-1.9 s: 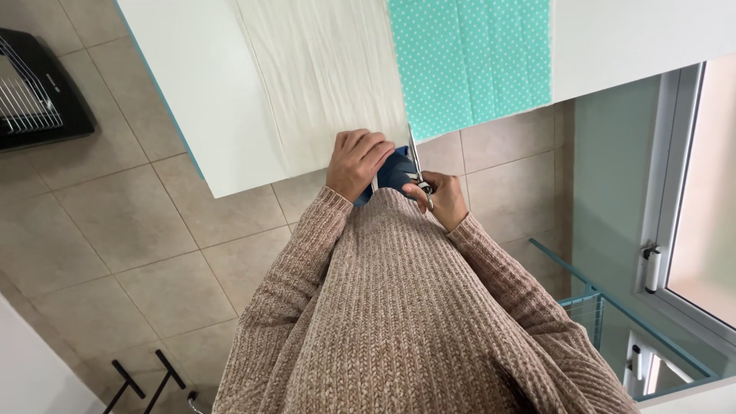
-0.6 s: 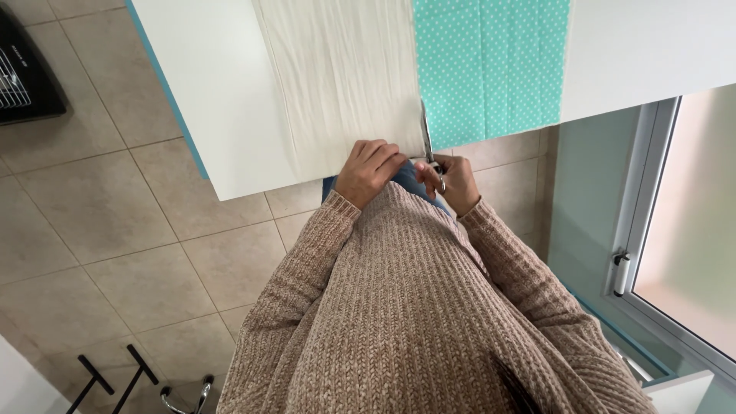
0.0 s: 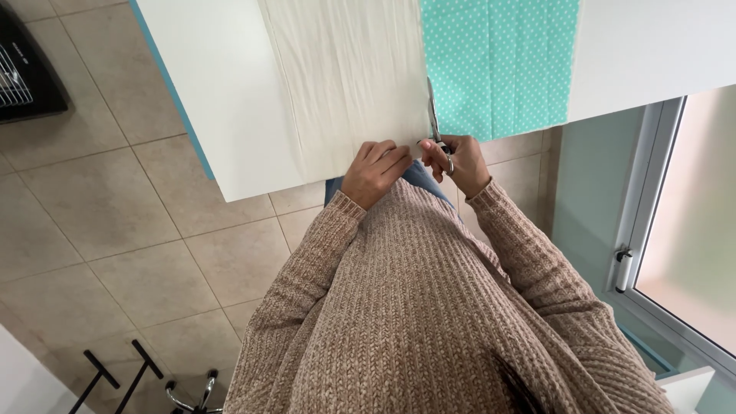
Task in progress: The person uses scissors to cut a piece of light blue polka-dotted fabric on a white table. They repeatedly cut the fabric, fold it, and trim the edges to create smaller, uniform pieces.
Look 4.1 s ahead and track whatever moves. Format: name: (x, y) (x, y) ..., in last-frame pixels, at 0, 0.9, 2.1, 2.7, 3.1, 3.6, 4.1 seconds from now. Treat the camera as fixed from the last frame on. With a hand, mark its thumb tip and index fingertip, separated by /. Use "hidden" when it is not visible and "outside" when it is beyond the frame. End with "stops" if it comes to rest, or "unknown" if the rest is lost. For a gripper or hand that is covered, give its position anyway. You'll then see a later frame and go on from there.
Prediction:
metal scissors: (436, 130) (430, 104) (431, 74) (429, 59) (488, 97) (545, 56) (571, 26)
left hand: (408, 158)/(411, 155) (407, 159)/(409, 156) (407, 163)/(409, 160) (405, 169)/(411, 161) (405, 183)/(407, 175) (453, 142)/(437, 110) (472, 127)/(454, 99)
right hand: (421, 144)/(428, 165) (413, 116)/(422, 139) (414, 85)/(421, 110) (409, 72)/(425, 99) (481, 134)/(487, 128) (562, 89)/(559, 73) (595, 58)/(597, 36)

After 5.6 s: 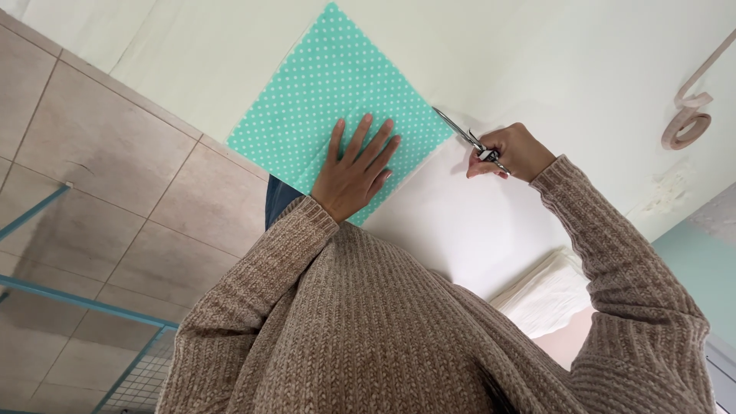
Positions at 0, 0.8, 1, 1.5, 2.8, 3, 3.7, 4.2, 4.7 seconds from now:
metal scissors: (473, 140) (462, 133) (460, 130) (455, 124) (448, 106) (449, 104) (438, 87) (430, 79) (426, 82)
left hand: (391, 167)/(402, 134) (391, 168)/(403, 137) (392, 167)/(403, 137) (393, 169)/(404, 141) (395, 171)/(407, 142) (397, 171)/(408, 143) (395, 170)/(407, 141) (400, 159)/(404, 128) (380, 109)/(371, 62)
right hand: (469, 176)/(475, 165) (456, 170)/(466, 159) (453, 168)/(461, 156) (446, 165)/(456, 152) (439, 148)/(450, 134) (440, 146)/(451, 136) (429, 130)/(441, 119) (420, 120)/(433, 111) (419, 122)/(431, 114)

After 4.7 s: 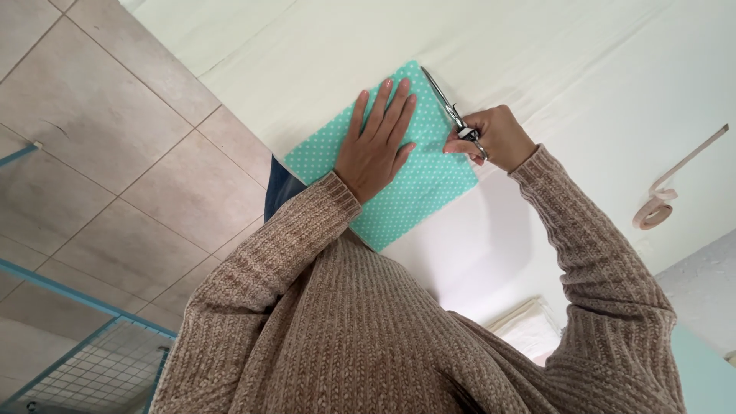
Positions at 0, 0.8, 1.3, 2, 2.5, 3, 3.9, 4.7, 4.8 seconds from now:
metal scissors: (457, 117) (448, 102) (445, 98) (469, 166) (456, 258) (429, 275) (358, 264) (345, 249) (347, 250)
light blue polka-dot fabric square: (386, 155) (386, 155) (386, 162) (394, 193) (438, 183) (419, 147) (448, 193) stops
left hand: (413, 135)/(415, 93) (412, 138)/(416, 96) (413, 140)/(419, 99) (405, 173)/(415, 136) (454, 184)/(495, 167) (423, 194)/(448, 170) (352, 198)/(361, 187) (351, 217)/(346, 219) (351, 217)/(345, 220)
right hand: (445, 153)/(456, 147) (435, 138)/(449, 131) (433, 137)/(446, 126) (441, 190)/(450, 168) (431, 256)/(439, 248) (409, 272)/(417, 264) (338, 285)/(342, 271) (330, 265)/(329, 262) (330, 265)/(329, 264)

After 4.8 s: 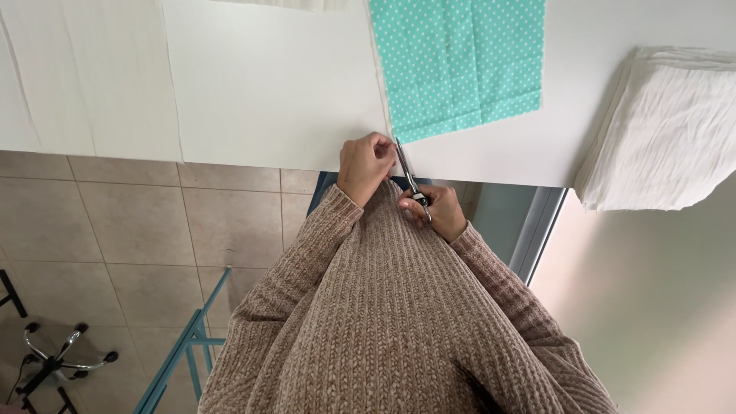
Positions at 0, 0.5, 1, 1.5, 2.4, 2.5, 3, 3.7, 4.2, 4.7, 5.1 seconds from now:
metal scissors: (414, 184) (411, 181) (412, 174) (410, 176) (411, 169) (411, 165) (414, 152) (417, 138) (416, 126) (414, 110) (413, 98)
thin off-white fabric strip: hidden hidden hidden hidden hidden hidden (403, 136) (403, 133) (399, 125) (399, 117) (399, 107)
left hand: (393, 150)/(392, 155) (394, 151)/(394, 154) (393, 151)/(394, 154) (392, 141)/(393, 147) (395, 150)/(396, 154) (397, 153)/(396, 155) (401, 157)/(400, 158) (400, 158)/(398, 163) (395, 162)/(393, 167) (396, 166)/(394, 169) (398, 169)/(395, 170)
right hand: (401, 205)/(404, 205) (397, 203)/(403, 207) (398, 196)/(407, 203) (396, 198)/(406, 204) (395, 188)/(406, 200) (396, 184)/(406, 196) (399, 172)/(409, 189) (401, 159)/(415, 175) (400, 146)/(414, 163) (397, 129)/(411, 147) (396, 117)/(409, 136)

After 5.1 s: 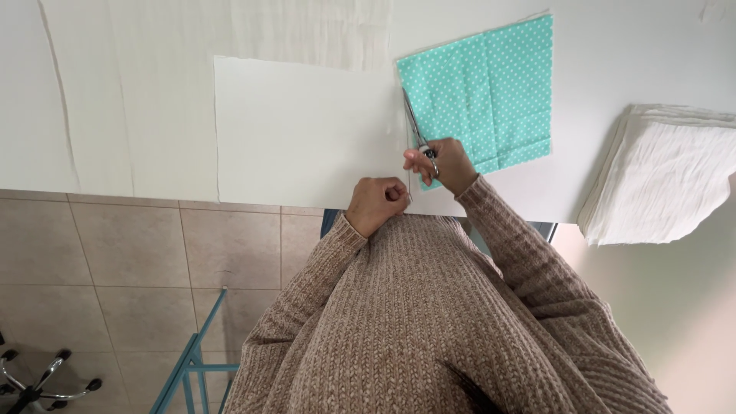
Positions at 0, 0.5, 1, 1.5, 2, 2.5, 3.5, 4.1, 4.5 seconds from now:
metal scissors: (421, 138) (417, 120) (416, 105) (406, 114) (417, 102) (577, 140) (585, 112) stops
light blue polka-dot fabric square: (480, 101) (480, 101) (480, 101) (480, 101) (480, 101) (480, 101) (486, 112) (682, 238) (632, 219)
thin off-white fabric strip: (407, 145) (409, 159) (409, 154) (394, 158) (402, 148) (559, 45) hidden hidden hidden
left hand: (406, 200)/(403, 201) (406, 201)/(405, 202) (408, 201)/(405, 202) (395, 198)/(387, 201) (402, 200)/(396, 200) outside (489, 74)/(494, 55) (614, 168)/(614, 158) (599, 147)/(591, 138)
right hand: (405, 154)/(417, 171) (399, 136)/(411, 154) (399, 122)/(408, 141) (382, 127)/(387, 145) (390, 115)/(398, 132) (524, 142)/(548, 124) (478, 114)/(519, 79) (700, 192)/(715, 179) (671, 161)/(688, 154)

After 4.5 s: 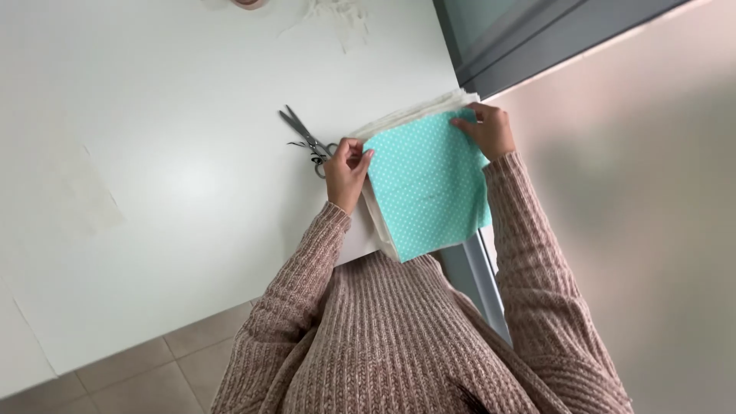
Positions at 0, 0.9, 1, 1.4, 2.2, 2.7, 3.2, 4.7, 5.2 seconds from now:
light blue polka-dot fabric square: (425, 184) (451, 222) (441, 236) (365, 321) (165, 330) (145, 327) (145, 326) (114, 334) (120, 319)
large off-white fabric sheet: (40, 219) (40, 219) (40, 219) (40, 219) outside outside outside outside outside
off-white fabric square: hidden (445, 146) (431, 156) (416, 159) stops
left hand: (373, 150)/(364, 147) (407, 153)/(402, 124) (392, 161)/(384, 135) (259, 247)/(235, 235) (38, 333)/(9, 323) (36, 334)/(7, 326) (52, 318)/(15, 309) (177, 357)/(170, 341) (139, 313)/(143, 300)
right hand: (454, 125)/(462, 114) (465, 196)/(457, 188) (473, 202)/(460, 196) (386, 243)/(376, 244) (195, 263)/(194, 258) (191, 283)/(204, 271) (205, 288)/(209, 282) (191, 269)/(196, 286) (197, 274)/(196, 259)

